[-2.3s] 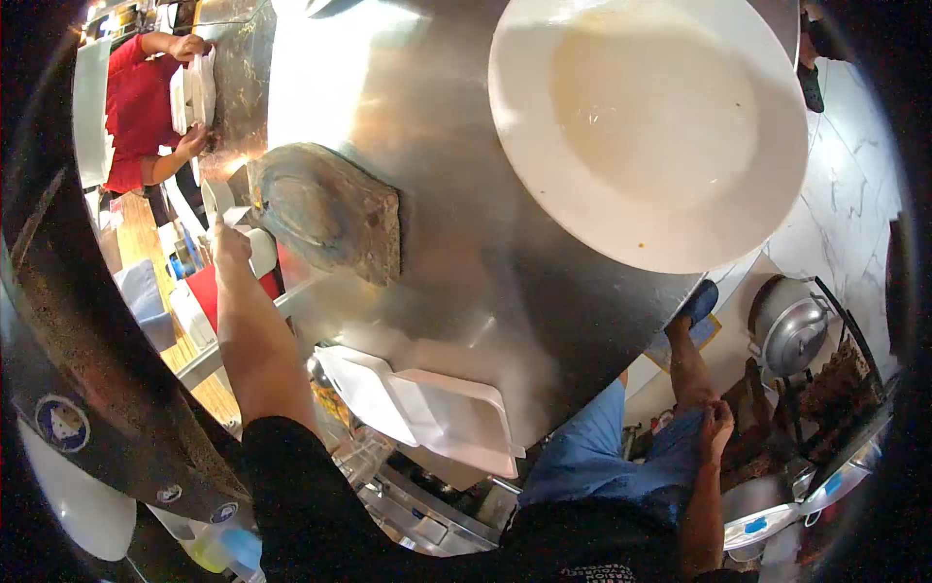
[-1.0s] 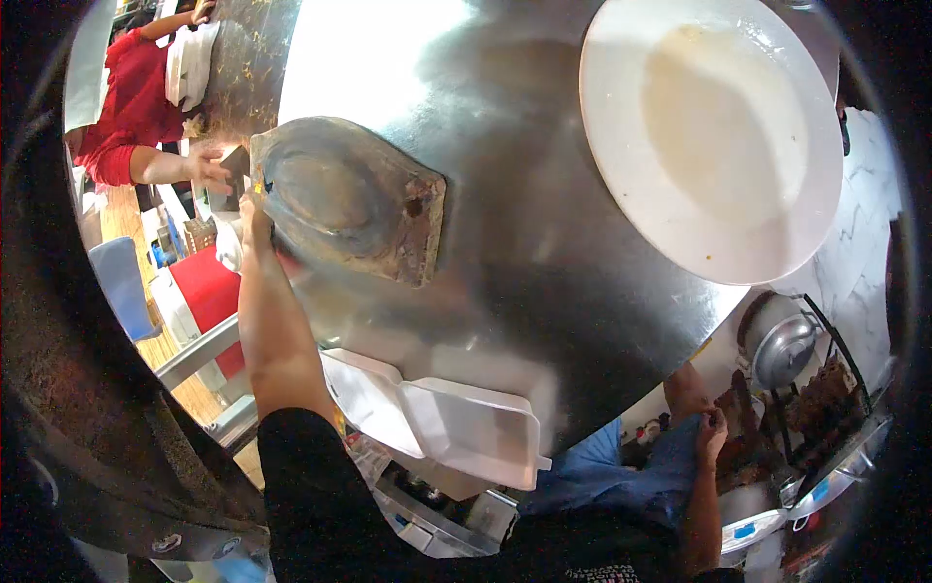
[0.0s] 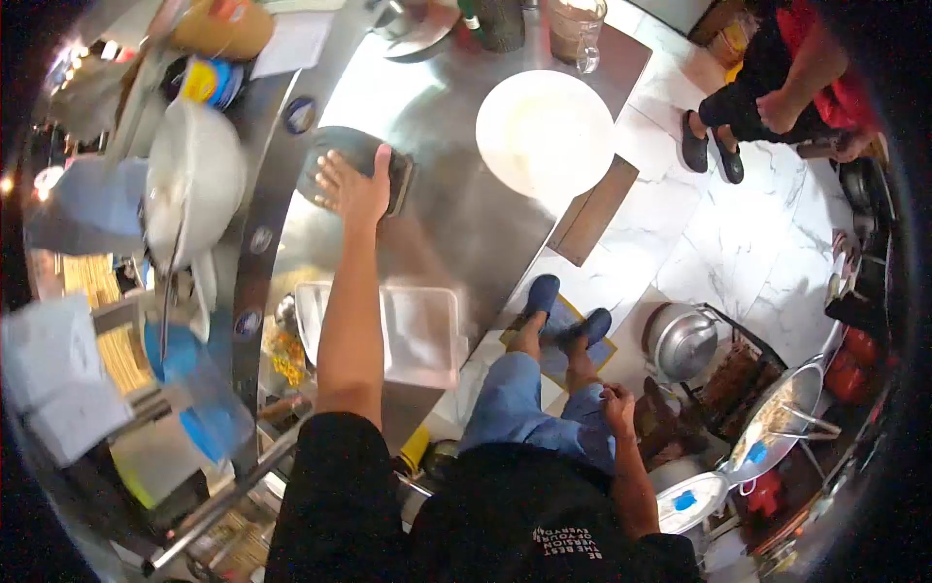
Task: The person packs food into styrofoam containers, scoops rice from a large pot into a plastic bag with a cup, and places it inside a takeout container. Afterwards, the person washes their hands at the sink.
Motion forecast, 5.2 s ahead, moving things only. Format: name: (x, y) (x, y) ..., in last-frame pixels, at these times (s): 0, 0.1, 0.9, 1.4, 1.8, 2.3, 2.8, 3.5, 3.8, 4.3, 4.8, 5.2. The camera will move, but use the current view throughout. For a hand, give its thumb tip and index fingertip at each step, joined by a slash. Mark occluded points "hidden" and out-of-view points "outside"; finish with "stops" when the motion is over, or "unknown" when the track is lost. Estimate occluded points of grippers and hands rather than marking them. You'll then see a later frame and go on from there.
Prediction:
white rice paddle: hidden hidden hidden hidden hidden hidden (662, 553) (678, 547) (688, 540) (705, 542) (694, 548) (692, 557)
clear plastic tub holding blue cups: (197, 394) (197, 394) (183, 414) (172, 428) (167, 470) (173, 411) (221, 541) hidden hidden hidden hidden hidden
left hand: (387, 151)/(328, 156) (383, 155)/(324, 163) (209, 492)/(205, 485) (202, 471)/(203, 464) (188, 481)/(185, 475) (150, 314)/(151, 301) (436, 520)/(435, 513) (633, 513)/(638, 498) (683, 529)/(686, 524) (692, 511)/(695, 513) (699, 510)/(702, 509) (703, 515)/(703, 506)
right hand: (607, 388)/(605, 386) (613, 390)/(611, 387) (660, 365)/(660, 363) (312, 509)/(308, 475) (201, 463)/(247, 456) (193, 432)/(219, 409) (611, 437)/(613, 434) (665, 530)/(665, 531) (671, 521)/(672, 520) (686, 528)/(687, 524) (671, 532)/(674, 530) (671, 540)/(668, 537)

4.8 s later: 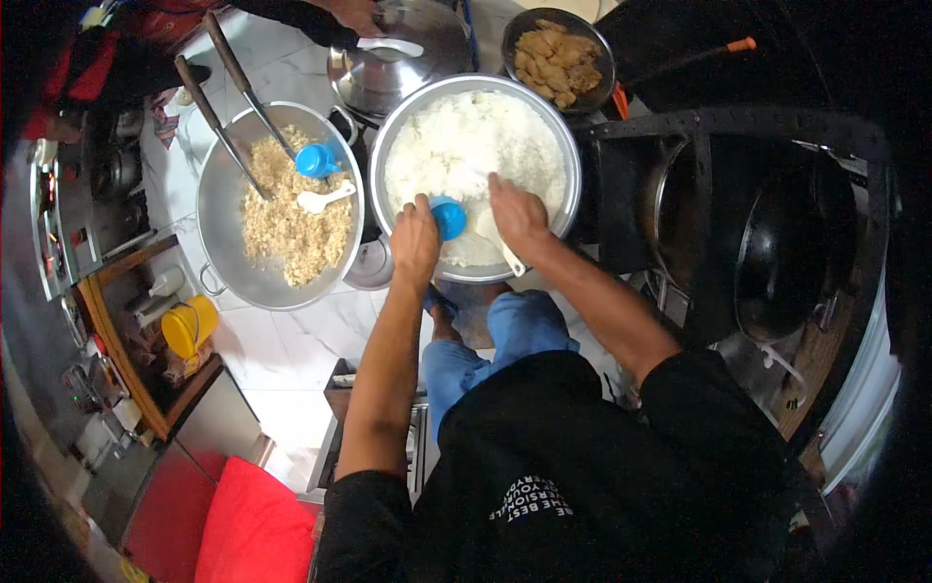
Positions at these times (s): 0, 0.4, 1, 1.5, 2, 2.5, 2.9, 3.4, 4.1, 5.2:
blue plastic measuring cup: (447, 219) (436, 218) (414, 167) (448, 172) (459, 186) (458, 210) (458, 206) (449, 209) (445, 219) (460, 200)
white rice paddle: (475, 172) (486, 178) (506, 198) (494, 189) (484, 192) (516, 190) (494, 208) (486, 213) (478, 222) (491, 213)
left hand: (427, 216)/(422, 212) (423, 217)/(415, 235) (429, 190)/(422, 188) (472, 195)/(463, 198) (472, 191)/(463, 201) (440, 209)/(444, 229) (461, 217)/(457, 234) (456, 223)/(458, 237) (431, 228)/(443, 229) (462, 204)/(454, 219)
right hand: (502, 199)/(499, 183) (509, 205)/(511, 204) (511, 222)/(515, 223) (478, 214)/(482, 212) (485, 223)/(485, 216) (523, 214)/(525, 185) (505, 237)/(495, 217) (505, 227)/(489, 222) (493, 237)/(481, 224) (491, 233)/(480, 225)

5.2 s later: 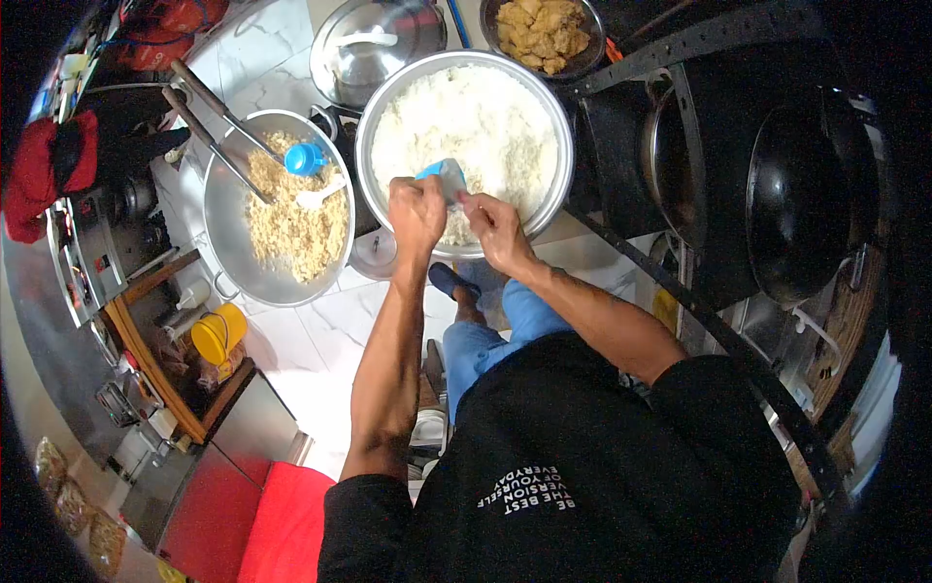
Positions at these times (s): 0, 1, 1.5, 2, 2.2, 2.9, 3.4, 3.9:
blue plastic measuring cup: (435, 176) (384, 211) (352, 411) (462, 527) (503, 529) (540, 497) stops
clear plastic bag of soup: hidden hidden (55, 374) (55, 374) (55, 374) (55, 374) (55, 374) (353, 526)
left hand: (432, 179)/(431, 195) (364, 234)/(373, 236) (352, 432)/(364, 415) (473, 530)/(477, 525) (514, 531)/(516, 525) (545, 498)/(551, 491) (449, 554)/(451, 553) (419, 568)/(412, 569)
right hand: (469, 205)/(460, 199) (470, 200)/(461, 183) (463, 172)/(467, 156) (397, 308)/(383, 281) (403, 403)/(393, 401) (408, 449)/(405, 444) (334, 536)/(301, 529) (343, 529)/(336, 529)

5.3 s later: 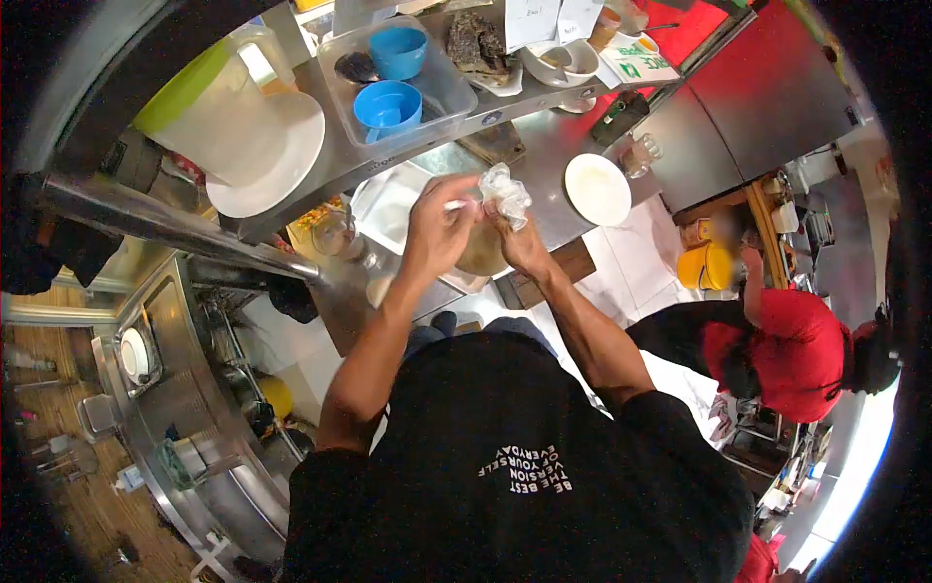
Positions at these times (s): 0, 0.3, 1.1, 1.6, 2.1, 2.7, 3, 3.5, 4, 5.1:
white styrofoam clamshell container: (406, 213) (428, 225) (451, 217) (448, 209) stops
left hand: (473, 208)/(477, 196) (449, 289)/(439, 292) (445, 272)/(440, 268) (486, 258)/(463, 216) (478, 239)/(478, 225) (482, 237)/(481, 213) (477, 237)/(475, 208) (475, 225)/(476, 203) (459, 201)/(463, 204) (461, 247)/(457, 246)
right hand: (487, 207)/(482, 205) (485, 208)/(485, 221) (479, 219)/(480, 228) (476, 231)/(465, 199) (511, 249)/(519, 200) (463, 241)/(476, 203) (456, 242)/(470, 204) (463, 232)/(456, 211) (466, 231)/(469, 219) (483, 242)/(480, 231)

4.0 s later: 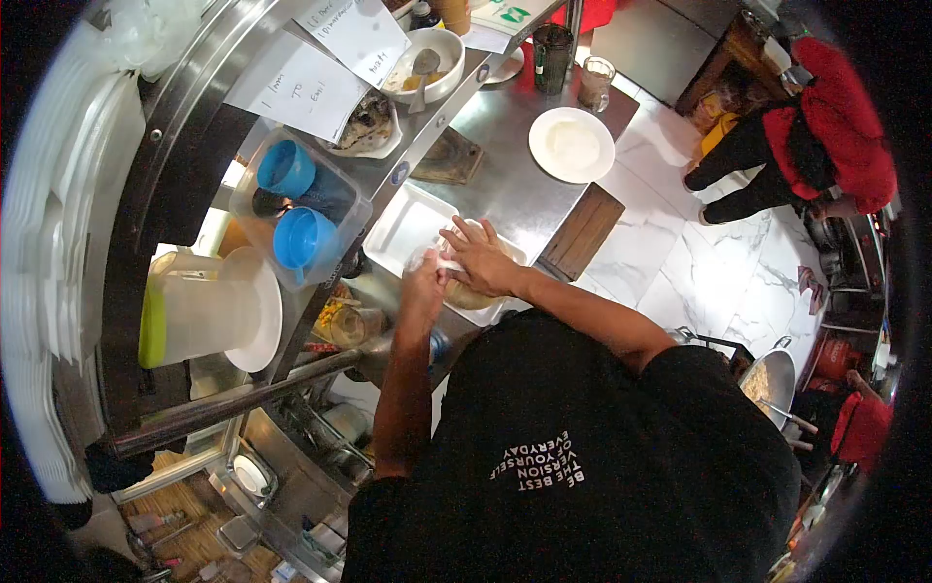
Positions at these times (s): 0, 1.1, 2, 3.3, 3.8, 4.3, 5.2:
left hand: (430, 251)/(436, 249) (452, 293)/(451, 291) (452, 263)/(454, 263) (465, 268)/(459, 268) (458, 274)/(457, 284) (456, 275)/(459, 274) (467, 283)/(465, 271)
right hand: (449, 276)/(450, 259) (468, 280)/(462, 269) (466, 280)/(458, 264) (471, 265)/(462, 254) (474, 280)/(460, 258) (470, 275)/(457, 254) (474, 258)/(474, 250)

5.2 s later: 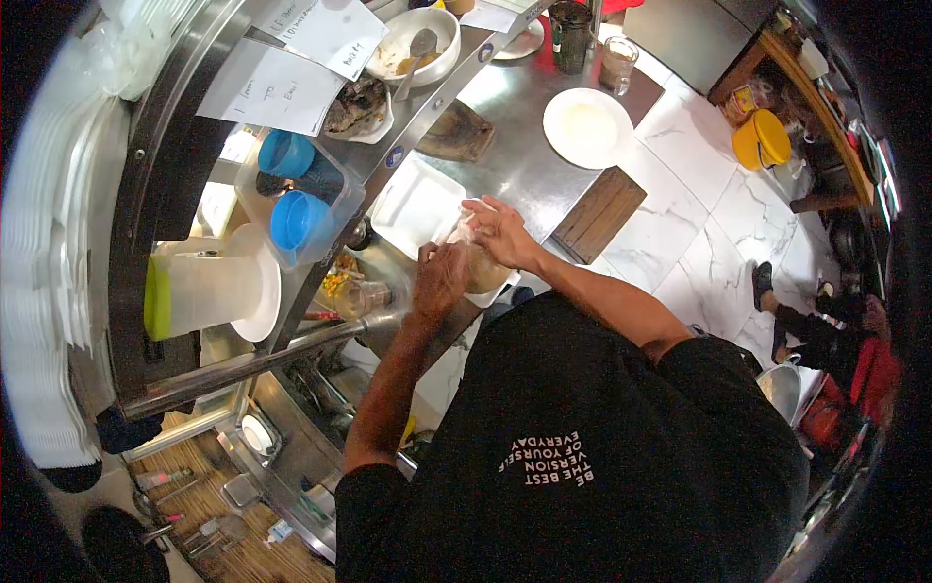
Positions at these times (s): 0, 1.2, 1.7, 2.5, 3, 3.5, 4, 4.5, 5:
left hand: (465, 266)/(463, 253) (451, 273)/(452, 266) (459, 265)/(447, 260) (452, 256)/(448, 239) (455, 250)/(455, 243) stops
right hand: (474, 240)/(476, 232) (478, 268)/(459, 257) (472, 265)/(464, 256) (466, 254)/(471, 247) stops

